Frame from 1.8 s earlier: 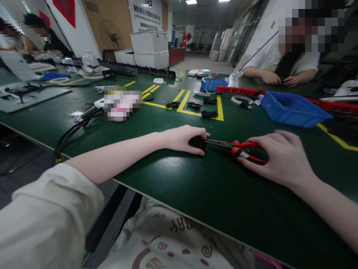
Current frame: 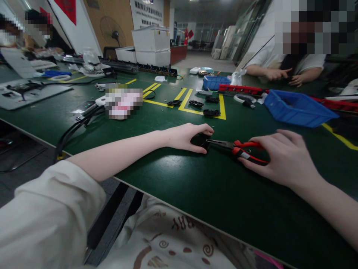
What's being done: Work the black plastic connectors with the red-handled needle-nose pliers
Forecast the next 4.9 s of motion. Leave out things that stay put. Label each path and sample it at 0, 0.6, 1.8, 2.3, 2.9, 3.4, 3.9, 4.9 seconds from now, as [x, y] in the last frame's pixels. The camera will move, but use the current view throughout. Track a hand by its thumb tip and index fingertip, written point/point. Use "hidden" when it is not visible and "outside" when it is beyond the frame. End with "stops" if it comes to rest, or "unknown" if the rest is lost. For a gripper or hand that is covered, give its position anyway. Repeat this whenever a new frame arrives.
red-handled needle-nose pliers: [237, 148] [237, 147] [237, 149] [235, 153] [236, 152] [237, 153] stops
left hand: [204, 153]/[215, 135] [205, 154]/[215, 137] [206, 148]/[213, 136] [211, 153]/[207, 145] [212, 156]/[204, 147] [212, 156]/[204, 147] [212, 156]/[204, 148] [209, 158]/[206, 147]
right hand: [241, 157]/[249, 143] [241, 157]/[249, 143] [241, 160]/[249, 146] [238, 163]/[245, 150] [240, 162]/[243, 144] [240, 164]/[243, 148] [241, 162]/[244, 147] [239, 164]/[239, 150]

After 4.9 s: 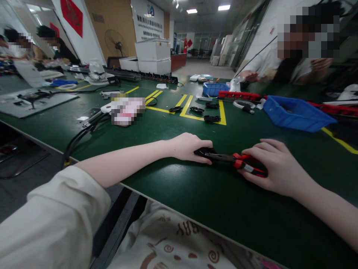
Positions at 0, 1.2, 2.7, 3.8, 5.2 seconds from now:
red-handled needle-nose pliers: [237, 161] [239, 160] [247, 156] [246, 152] [244, 162]
right hand: [240, 169]/[240, 155] [242, 167]/[242, 155] [249, 164]/[247, 144] [248, 159]/[247, 141] [233, 167]/[242, 161]

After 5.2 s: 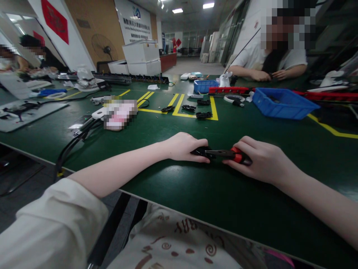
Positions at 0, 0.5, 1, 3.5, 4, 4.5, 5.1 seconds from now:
red-handled needle-nose pliers: [236, 155] [236, 155] [234, 155] [242, 153] [241, 154] [242, 154] [248, 152]
right hand: [226, 160]/[235, 154] [226, 159]/[235, 154] [225, 159]/[234, 155] [233, 158]/[239, 153] [232, 159]/[239, 153] [233, 158]/[239, 152] [239, 156]/[244, 150]

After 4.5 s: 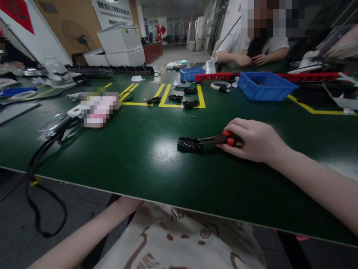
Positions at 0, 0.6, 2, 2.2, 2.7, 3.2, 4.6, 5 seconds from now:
red-handled needle-nose pliers: [228, 138] [234, 136] [231, 142] [231, 143] [228, 136] [227, 137] [233, 132] [233, 133]
black plastic connector: [190, 145] [190, 145] [196, 145] [197, 144] [195, 139] [197, 140] [206, 135] [206, 135]
left hand: [160, 189]/[163, 184] [181, 153]/[188, 140] [202, 153]/[204, 151] [202, 152]/[204, 149] [199, 145]/[200, 143] [201, 147]/[196, 138] [215, 143]/[202, 134] [215, 141]/[202, 133]
right hand: [220, 143]/[225, 137] [225, 140]/[230, 134] [223, 146]/[228, 141] [222, 146]/[228, 142] [221, 139]/[228, 138] [221, 139]/[229, 139] [232, 128]/[230, 130] [233, 128]/[232, 131]

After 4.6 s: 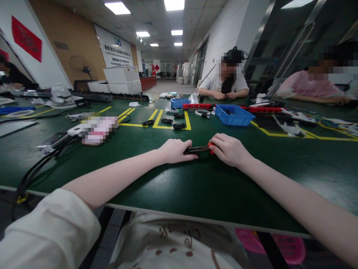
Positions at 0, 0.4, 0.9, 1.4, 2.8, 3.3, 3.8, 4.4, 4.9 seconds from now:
right hand: [209, 145]/[209, 147] [209, 145]/[210, 148] [208, 146]/[210, 151] [209, 145]/[211, 151] [206, 147]/[210, 153] [207, 146]/[209, 150] [209, 145]/[210, 149] [205, 152]/[211, 150] [206, 153]/[210, 149]

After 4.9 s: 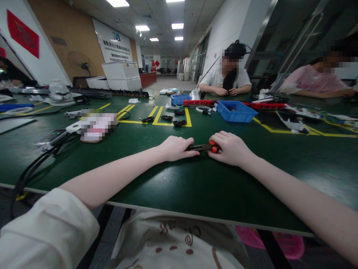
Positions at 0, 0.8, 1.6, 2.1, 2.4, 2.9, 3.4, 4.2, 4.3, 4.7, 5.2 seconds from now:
right hand: [208, 150]/[211, 147] [209, 150]/[215, 148] [210, 151]/[215, 149] [212, 149]/[218, 148] [212, 150]/[218, 148] [211, 152]/[218, 150] [211, 153]/[218, 151] [210, 150]/[211, 146] [211, 148]/[213, 144] [211, 149]/[215, 147] [210, 152]/[215, 149]

